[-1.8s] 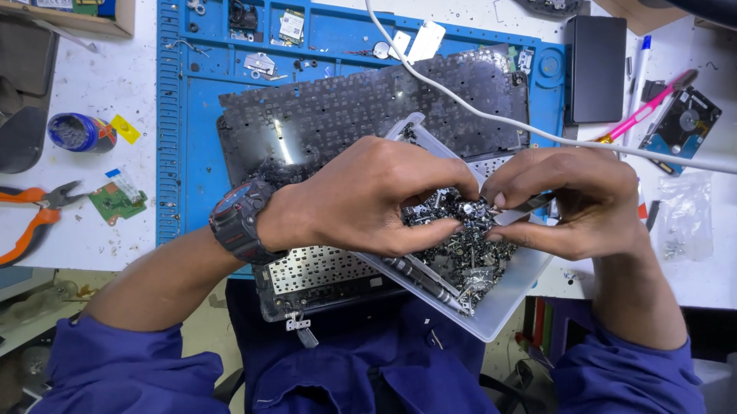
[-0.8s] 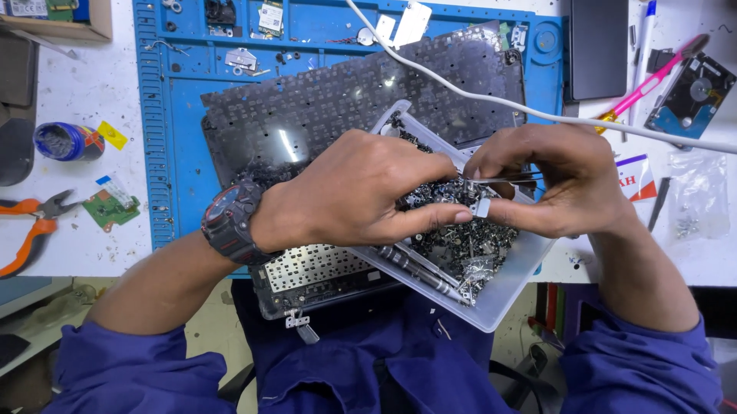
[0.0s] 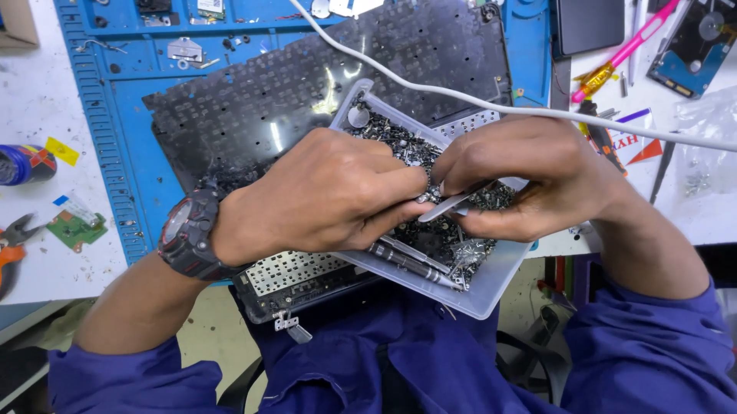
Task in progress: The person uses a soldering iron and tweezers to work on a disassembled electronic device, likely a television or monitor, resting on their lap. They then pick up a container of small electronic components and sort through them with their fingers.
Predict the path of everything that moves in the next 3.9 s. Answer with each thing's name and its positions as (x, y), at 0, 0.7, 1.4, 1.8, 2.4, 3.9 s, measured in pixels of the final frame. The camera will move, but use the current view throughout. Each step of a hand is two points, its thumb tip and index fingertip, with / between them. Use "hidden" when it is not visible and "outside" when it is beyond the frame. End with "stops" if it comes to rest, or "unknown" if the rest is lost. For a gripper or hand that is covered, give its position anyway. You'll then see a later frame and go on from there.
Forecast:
metal tweezers: (455, 201) (495, 181) (488, 172) (479, 190) (493, 183) (482, 185)
left hand: (425, 208)/(392, 200) (424, 206)/(377, 201) (442, 225)/(430, 164) (434, 187)/(403, 174) (429, 223)/(430, 160) (428, 215)/(396, 196)
right hand: (452, 217)/(455, 196) (476, 188)/(492, 178) (453, 184)/(460, 172) (457, 196)/(463, 185) (470, 183)/(469, 182) (441, 211)/(452, 186)

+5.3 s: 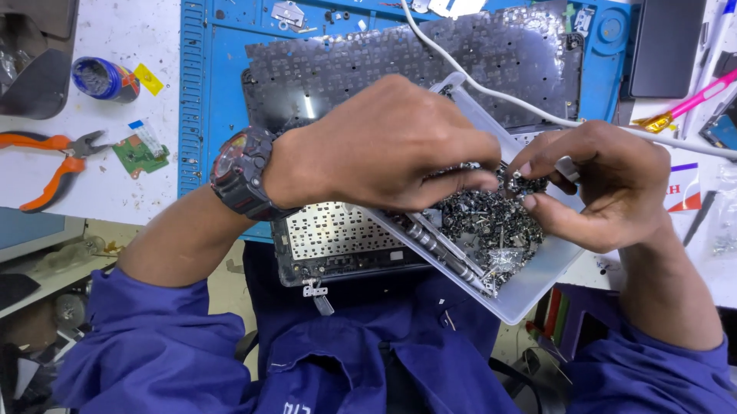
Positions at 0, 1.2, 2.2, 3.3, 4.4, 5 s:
left hand: (495, 184)/(476, 165) (433, 116)/(425, 151) (445, 249)/(424, 214) (451, 208)/(432, 191) (413, 131)/(420, 161) (403, 161)/(398, 183)
right hand: (523, 196)/(535, 169) (509, 199)/(514, 180) stops

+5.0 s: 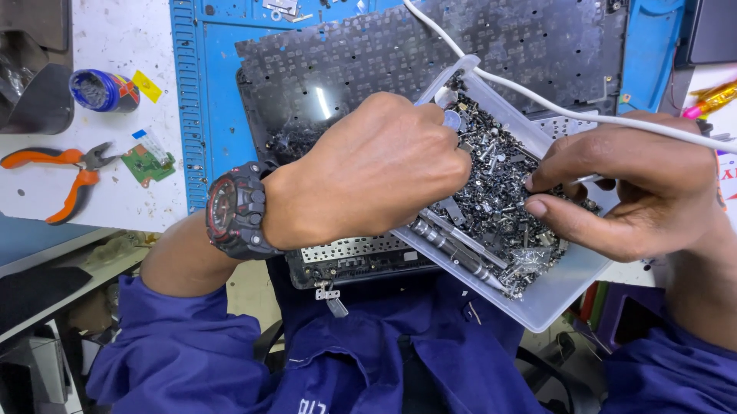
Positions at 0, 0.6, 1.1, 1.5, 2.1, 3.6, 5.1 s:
left hand: (411, 159)/(405, 185) (418, 163)/(413, 187) (417, 161)/(413, 185) (419, 160)/(419, 184) (423, 158)/(423, 179) (432, 156)/(424, 183) (519, 207)/(516, 198)

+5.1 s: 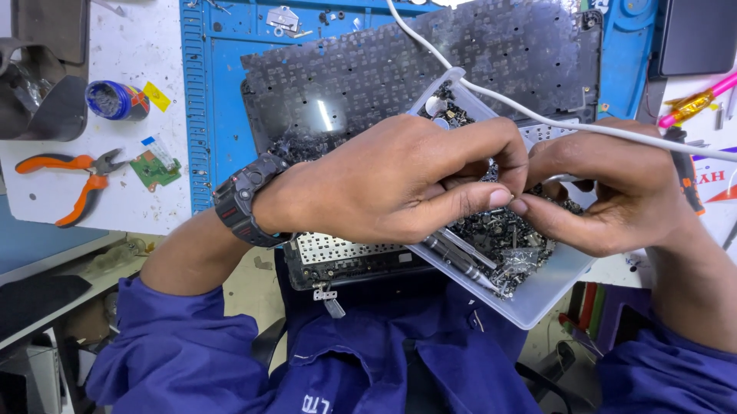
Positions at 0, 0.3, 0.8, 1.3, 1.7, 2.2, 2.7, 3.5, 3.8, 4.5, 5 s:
metal tweezers: (562, 178) (563, 178) (563, 180) (562, 180) (561, 181) (564, 184) (566, 184) (556, 187) (558, 183) (552, 180) (541, 203)
silver precision screwdriver with dark bands: (463, 263) (463, 263) (463, 263) (463, 263) (463, 263) (463, 263) (463, 263) (475, 234) (481, 251) (503, 289) (491, 301)
thin silver rod tool: (468, 248) (468, 248) (468, 248) (468, 248) (468, 248) (471, 199) (472, 234) (484, 233) (488, 244) (501, 272) (492, 274)
clear plastic container of screws: (486, 207) (486, 207) (486, 207) (486, 207) (486, 207) (486, 207) (486, 207) (495, 201) (497, 210) (503, 211) (510, 214)
left hand: (505, 204)/(504, 196) (502, 204)/(505, 194) (502, 215)/(500, 198) (411, 157)/(415, 172) (412, 205)/(392, 191) (425, 116)/(414, 161) (428, 207)/(410, 203) (425, 185)/(431, 201) (429, 190)/(434, 197) (437, 199)/(446, 206) (433, 181)/(436, 197)
right hand: (514, 203)/(517, 187) (511, 202)/(514, 185) (513, 200)/(512, 187) (507, 202)/(519, 192) (508, 200)/(518, 192) (510, 205)/(522, 192) (511, 207)/(522, 193) (513, 211)/(518, 196) (506, 203)/(521, 198) (513, 197)/(528, 195) (519, 216)/(525, 210)

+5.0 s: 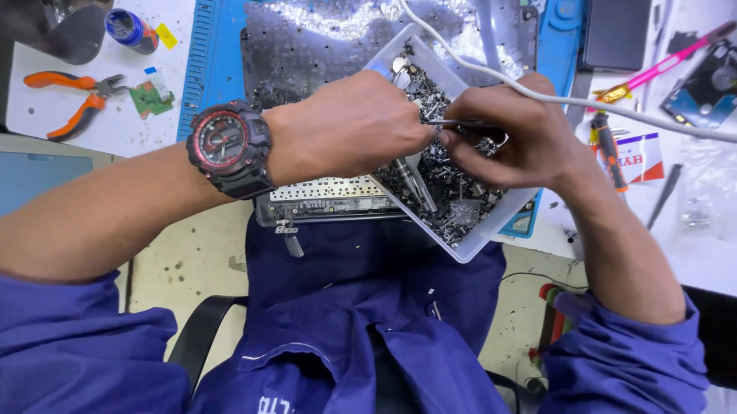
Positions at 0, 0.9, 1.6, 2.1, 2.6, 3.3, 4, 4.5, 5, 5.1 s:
metal tweezers: (463, 124) (479, 118) (478, 118) (477, 117) (484, 109) (483, 112) (473, 108) (468, 111) (478, 105) (480, 103)
silver precision screwdriver with dark bands: (411, 184) (405, 185) (409, 171) (388, 158) (388, 158) (388, 158) (428, 166) (429, 178) (452, 144) (440, 140)
thin silver rod tool: (423, 187) (446, 183) (435, 165) (438, 151) outside hidden hidden hidden hidden hidden
left hand: (388, 127)/(389, 138) (405, 128)/(382, 142) (400, 129)/(380, 141) (399, 140)/(371, 128) outside outside (375, 132)/(372, 147) (380, 140)/(371, 151) (427, 147)/(402, 132) (419, 142)/(391, 129)
right hand: (446, 135)/(451, 132) (446, 130)/(446, 127) (447, 127)/(459, 131) (447, 129)/(458, 131) (456, 118)/(464, 117) (455, 120)/(461, 122) (452, 118)/(462, 120) (452, 119)/(460, 120) (454, 116)/(466, 116) (452, 112)/(468, 114)

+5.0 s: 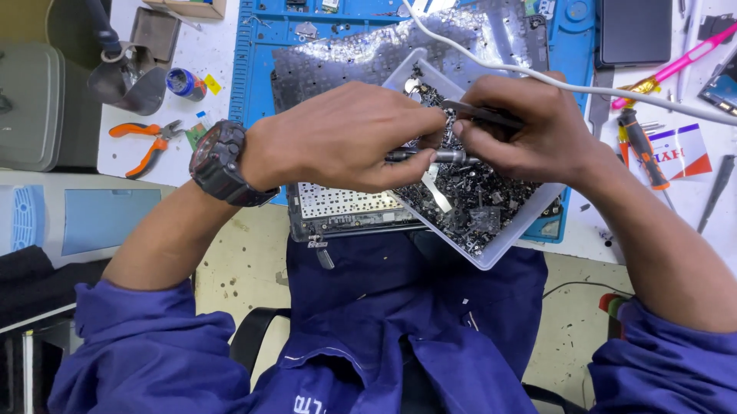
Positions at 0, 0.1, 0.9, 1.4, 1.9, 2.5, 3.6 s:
metal tweezers: (481, 114) (483, 112) (485, 117) (475, 127) (473, 127) (476, 123) (485, 117)
silver precision screwdriver with dark bands: (432, 155) (423, 153) (382, 139) (362, 107) outside outside outside
left hand: (431, 158)/(406, 146) (423, 154)/(396, 145) (373, 138)/(344, 141) (344, 100)/(318, 111) outside (367, 30)/(356, 39) (400, 133)/(408, 143)
right hand: (459, 127)/(471, 125) (457, 122)/(473, 123) (447, 143)/(446, 127) (451, 141)/(437, 133) (451, 143)/(438, 137) (452, 140)/(440, 132) (448, 134)/(443, 126)

